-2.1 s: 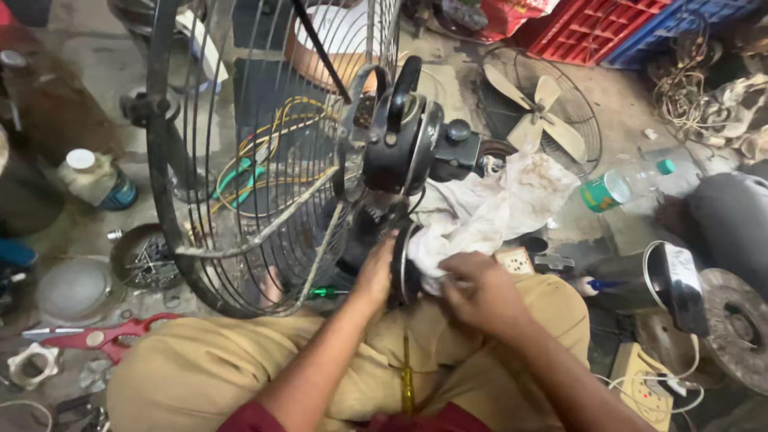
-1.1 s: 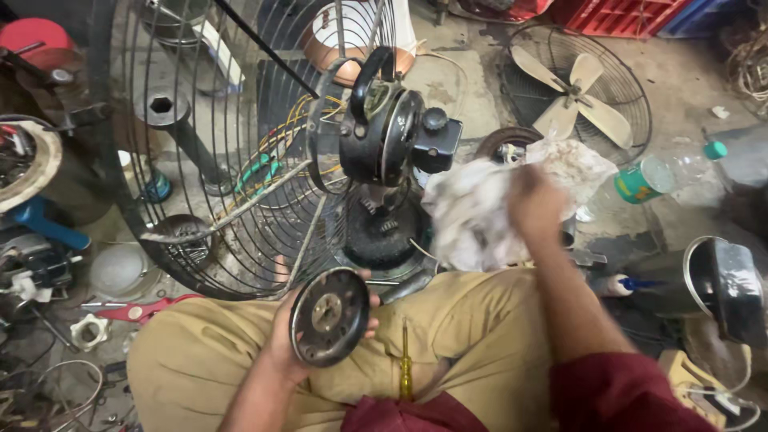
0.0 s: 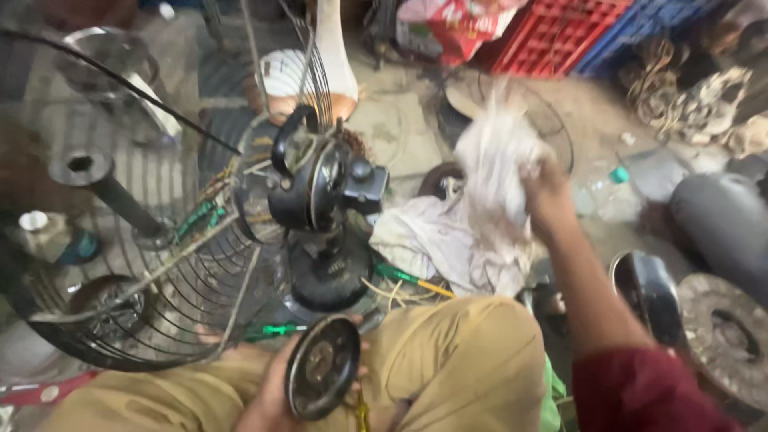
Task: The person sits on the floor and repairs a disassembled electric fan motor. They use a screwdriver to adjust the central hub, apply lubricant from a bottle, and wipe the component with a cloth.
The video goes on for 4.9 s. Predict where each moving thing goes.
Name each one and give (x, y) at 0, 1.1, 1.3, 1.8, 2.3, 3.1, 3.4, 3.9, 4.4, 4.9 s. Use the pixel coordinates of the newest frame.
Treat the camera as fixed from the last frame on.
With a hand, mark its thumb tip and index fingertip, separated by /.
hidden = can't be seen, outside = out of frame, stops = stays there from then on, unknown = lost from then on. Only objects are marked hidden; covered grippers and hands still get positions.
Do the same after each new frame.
round black motor end cover: (323, 366) (399, 274) (390, 283) (345, 307) (364, 309) (361, 318) (360, 318) (366, 313) stops
white wiping cloth: (496, 168) (505, 268) (466, 252) (466, 252) (456, 256) (440, 260) (447, 254) stops
left hand: (305, 326)/(352, 322) (384, 249)/(426, 253) (372, 252)/(418, 257) (327, 271)/(348, 267) (366, 281)/(366, 256) (368, 300)/(367, 285) (367, 300)/(361, 274) (382, 298)/(386, 276) (374, 300)/(379, 280) (362, 263)/(353, 269)
right hand: (525, 169)/(535, 161) (576, 279)/(594, 246) (453, 257)/(465, 212) (413, 232)/(428, 210) (403, 245)/(403, 243) (377, 282)/(369, 278) (382, 289)/(376, 284) (397, 282)/(394, 285) (394, 288)/(397, 298) (372, 274)/(372, 271)

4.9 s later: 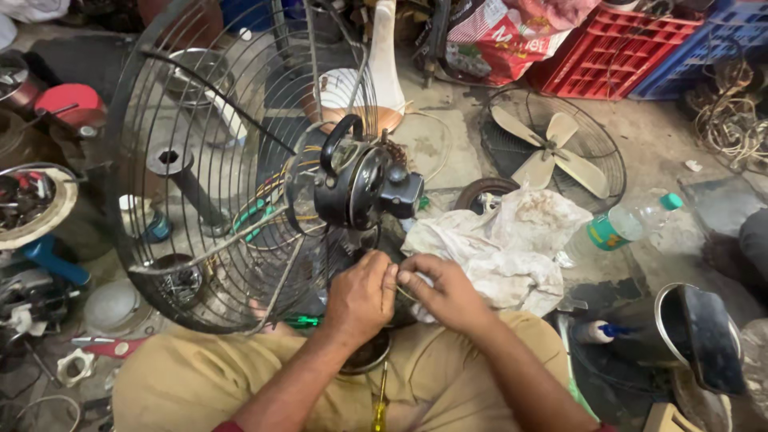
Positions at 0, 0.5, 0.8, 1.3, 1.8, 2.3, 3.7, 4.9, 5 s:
round black motor end cover: (364, 348) (362, 334) (361, 328) (385, 289) (399, 268) (398, 267) (436, 278) (449, 281) (457, 270)
white wiping cloth: (480, 266) (482, 268) (475, 266) (477, 261) (482, 257) (479, 261) (466, 287) (461, 304) (460, 305)
left hand: (393, 265)/(385, 270) (397, 260)/(387, 274) (375, 336)/(365, 322) (368, 298)/(367, 300) (372, 280)/(378, 275) (392, 292)/(391, 287) (428, 287)/(431, 263) (451, 293)/(440, 291) (458, 290)/(439, 292)
right hand: (403, 278)/(403, 275) (402, 283)/(403, 274) (454, 257)/(453, 253) (466, 268)/(470, 262) (442, 283)/(445, 277) (437, 284)/(435, 269) (485, 272)/(447, 259) (468, 277)/(454, 264) (473, 271)/(461, 258)

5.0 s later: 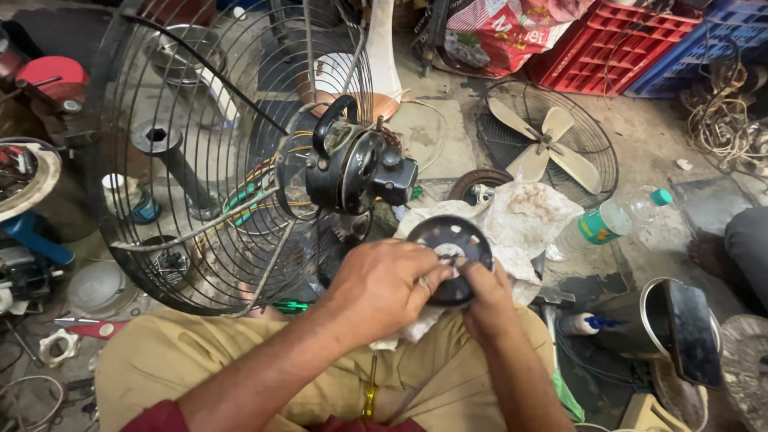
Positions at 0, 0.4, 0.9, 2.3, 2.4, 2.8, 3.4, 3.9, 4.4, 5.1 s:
round black motor end cover: (448, 260) (434, 263) (435, 263) (447, 246) (460, 224) (430, 238) (430, 215) (448, 213) (456, 253) (411, 210)
white wiping cloth: (450, 294) (457, 274) (416, 348) (431, 334) (427, 324) (430, 318) (518, 320) (487, 270) (477, 267) (477, 274)
left hand: (448, 279)/(429, 281) (444, 250)/(454, 268) (412, 192)/(416, 235) (437, 171)/(437, 212) (453, 194)/(446, 218) (397, 207)/(415, 222) (400, 194)/(420, 209) (410, 196)/(426, 215) (452, 226)/(464, 189) (351, 169)/(427, 142)
right hand: (464, 261)/(452, 249) (458, 255)/(448, 253) (464, 280)/(449, 246) (466, 266)/(459, 231) (464, 252)/(456, 227) (453, 263)/(455, 260) (601, 246)/(571, 260) (520, 234)/(523, 215) (473, 241)/(478, 228) (517, 216)/(505, 208)

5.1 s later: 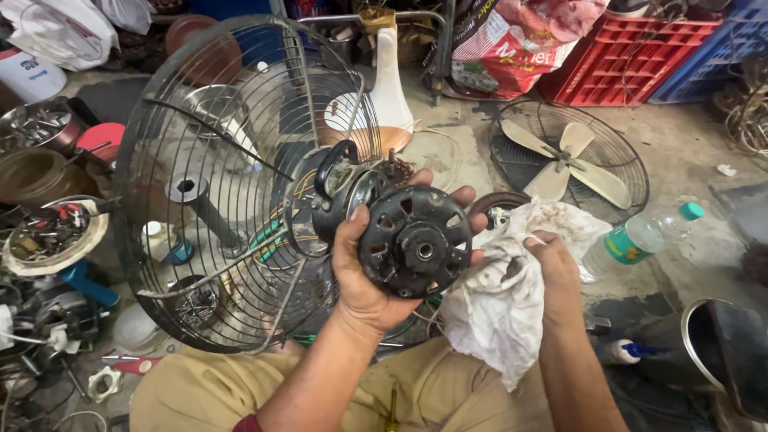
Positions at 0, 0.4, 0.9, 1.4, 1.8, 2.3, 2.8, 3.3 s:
round black motor end cover: (415, 241) (420, 241) (423, 236) (441, 254) (456, 269) (447, 240) (459, 257) (470, 244)
white wiping cloth: (498, 300) (496, 278) (432, 321) (443, 327) (498, 324) (437, 344) (513, 286) (482, 288)
left hand: (353, 206)/(428, 173) (358, 205)/(433, 176) (386, 215)/(415, 174) (418, 247)/(458, 238) (413, 232)/(469, 204) (417, 219)/(452, 203) (434, 249)/(453, 208) (455, 248)/(458, 195)
right hand: (535, 238)/(522, 230) (535, 227)/(542, 225) (450, 275)/(461, 254) (447, 218)/(451, 204) (512, 231)/(519, 217) (430, 301)/(435, 286) (492, 196)/(490, 193) (492, 266)/(498, 216)

